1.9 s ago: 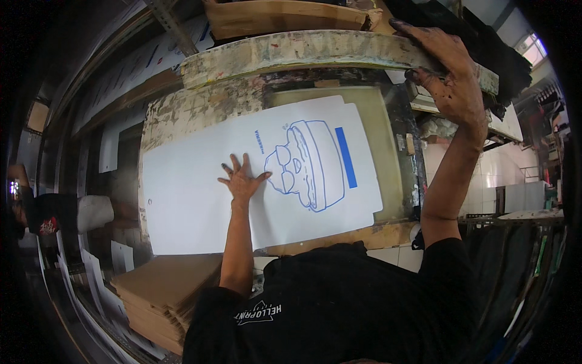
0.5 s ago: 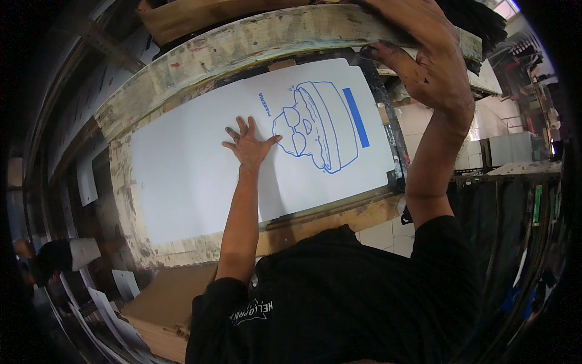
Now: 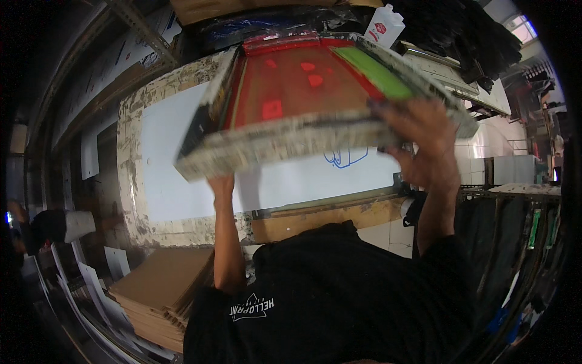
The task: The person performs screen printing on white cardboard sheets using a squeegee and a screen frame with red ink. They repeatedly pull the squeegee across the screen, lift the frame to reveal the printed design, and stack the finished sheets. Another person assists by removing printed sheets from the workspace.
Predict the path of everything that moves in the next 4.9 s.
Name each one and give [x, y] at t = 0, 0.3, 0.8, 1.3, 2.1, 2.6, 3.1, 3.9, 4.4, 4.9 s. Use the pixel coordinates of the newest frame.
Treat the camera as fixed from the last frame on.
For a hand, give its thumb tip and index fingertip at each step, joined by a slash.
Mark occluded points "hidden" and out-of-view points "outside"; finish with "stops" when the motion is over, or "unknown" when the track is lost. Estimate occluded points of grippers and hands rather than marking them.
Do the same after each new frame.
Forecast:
wooden screen printing frame with red ink: [314, 96] [328, 123] [322, 126] [317, 127] [315, 127] [314, 128] [314, 128] [319, 124] [319, 122] [310, 123]
white cardboard sheet with burger print: [255, 177] [210, 145] [210, 147] [209, 145] [208, 141] [207, 141] [208, 140] [211, 144] [199, 150] [199, 150]
left hand: [231, 158]/[217, 148] [220, 210]/[198, 207] [228, 210]/[202, 209] unknown
right hand: [386, 145]/[376, 105] [362, 203]/[352, 186] [348, 202]/[338, 192] [345, 215]/[335, 194] [345, 214]/[335, 199] [343, 218]/[335, 199] [343, 218]/[336, 199] [348, 204]/[338, 191] [353, 206]/[343, 190] [318, 95]/[316, 63]

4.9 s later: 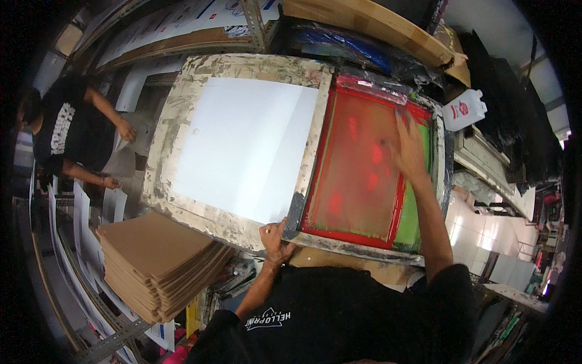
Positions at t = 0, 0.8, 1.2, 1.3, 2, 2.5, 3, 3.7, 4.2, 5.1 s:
wooden screen printing frame with red ink: [366, 168] [371, 167] [370, 168] [366, 167] [366, 167] [368, 163] [376, 174] [427, 135] [428, 119] [425, 106]
ink-stained squeegee: [371, 89] [372, 114] [355, 221] [352, 217] [367, 145] [372, 88] [382, 95] hidden hidden hidden
left hand: [301, 241]/[284, 219] [301, 241]/[286, 218] [302, 236]/[289, 213] [301, 235]/[289, 213] [297, 241]/[290, 220] [298, 243]/[288, 223] [298, 237]/[277, 215] [255, 235]/[234, 220] [155, 261]/[138, 264] [151, 259]/[140, 260]
right hand: [386, 148]/[397, 118] [370, 119]/[364, 104] [355, 220]/[347, 202] [353, 221]/[347, 199] [366, 157]/[364, 129] [370, 96]/[370, 70] [403, 211]/[406, 155] [486, 184]/[502, 152] [495, 172]/[506, 143] [504, 159]/[509, 133]

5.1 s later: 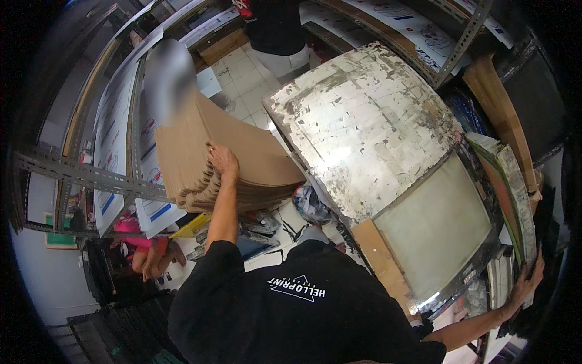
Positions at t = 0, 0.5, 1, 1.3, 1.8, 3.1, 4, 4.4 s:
wooden screen printing frame with red ink: [509, 200] [509, 200] [507, 199] [504, 198] [517, 191] [530, 209] [497, 229] [453, 228]
white cardboard sheet with burger print: [232, 146] [231, 150] [234, 145] [236, 142] [359, 110] [408, 189] [389, 208] [391, 143]
left hand: [223, 151]/[212, 143] [226, 158]/[217, 154] [242, 152]/[236, 149] [226, 137]/[222, 133] [353, 210]/[371, 182] [423, 193]/[422, 162] [422, 184]/[430, 162] [346, 174]/[334, 151]
right hand: [529, 260]/[539, 247] [528, 262]/[539, 248] [526, 263]/[538, 250] [525, 261]/[538, 249] [533, 253]/[545, 239] [533, 251]/[548, 233] [485, 275]/[505, 258] [412, 287]/[422, 273]

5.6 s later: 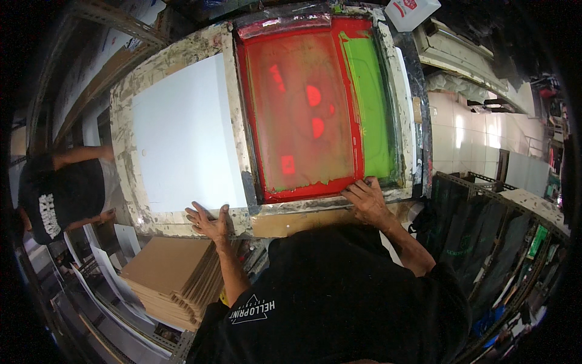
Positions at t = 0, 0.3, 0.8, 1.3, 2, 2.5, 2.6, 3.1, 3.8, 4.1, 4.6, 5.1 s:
ink-stained squeegee: [285, 25] [285, 25] [285, 25] [285, 25] [285, 25] [285, 25] [285, 25] [285, 20] [298, 121] [302, 193] [303, 165] [279, 52]
right hand: [353, 206]/[344, 192] [355, 205]/[344, 193] [354, 207]/[344, 195] [354, 208]/[344, 195] [356, 207]/[345, 194] [355, 213]/[352, 194] [353, 214]/[350, 184] [294, 22]/[281, 4] [309, 114]/[294, 104] [315, 182]/[296, 163] [315, 163]/[297, 139] [299, 54]/[283, 27]

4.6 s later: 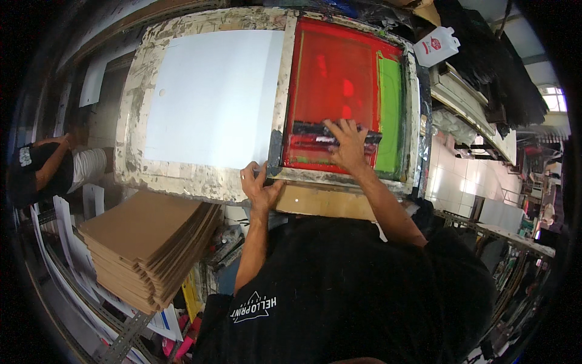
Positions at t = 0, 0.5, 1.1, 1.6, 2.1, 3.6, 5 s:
wooden screen printing frame with red ink: [344, 100] [341, 103] [352, 105] [417, 62] [412, 32] [398, 24] [406, 25]
ink-stained squeegee: [336, 136] [340, 43] [370, 17] stops
white cardboard sheet with burger print: hidden hidden hidden hidden [139, 225] [144, 228] [164, 169]
left hand: [280, 178]/[267, 162] [284, 186]/[267, 168] [281, 183]/[257, 165] [264, 44]/[223, 18] [175, 184]/[162, 184] [125, 237]/[115, 237] [259, 162]/[258, 150]
right hand: [334, 148]/[327, 120] [341, 57]/[338, 31] [345, 31]/[351, 1] [478, 117]/[479, 78] [495, 95]/[501, 57] [498, 87]/[501, 65] [485, 81]/[491, 54]

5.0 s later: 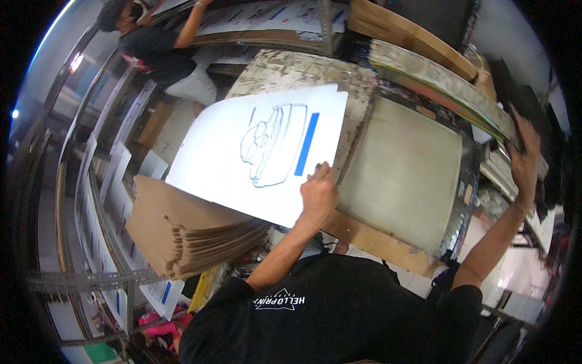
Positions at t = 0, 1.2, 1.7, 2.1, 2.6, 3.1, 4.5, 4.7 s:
wooden screen printing frame with red ink: [455, 96] [459, 98] [464, 109] [454, 122] [436, 146] [410, 167] [400, 167] [400, 167]
white cardboard sheet with burger print: [259, 155] [362, 151] [365, 158] [360, 167] [309, 117] [318, 127] stops
left hand: [329, 183]/[331, 173] [382, 153]/[369, 124] [386, 154]/[375, 125] [388, 153]/[379, 126] [325, 166]/[314, 150] [297, 187]/[279, 171] [299, 194]/[277, 173] [300, 194]/[278, 174]
right hand: [512, 141]/[516, 114] [509, 142]/[513, 112] [505, 149]/[508, 116] [492, 157]/[496, 125] [458, 212]/[461, 186] [408, 250]/[403, 233] [402, 251]/[397, 236] [401, 252]/[396, 235]

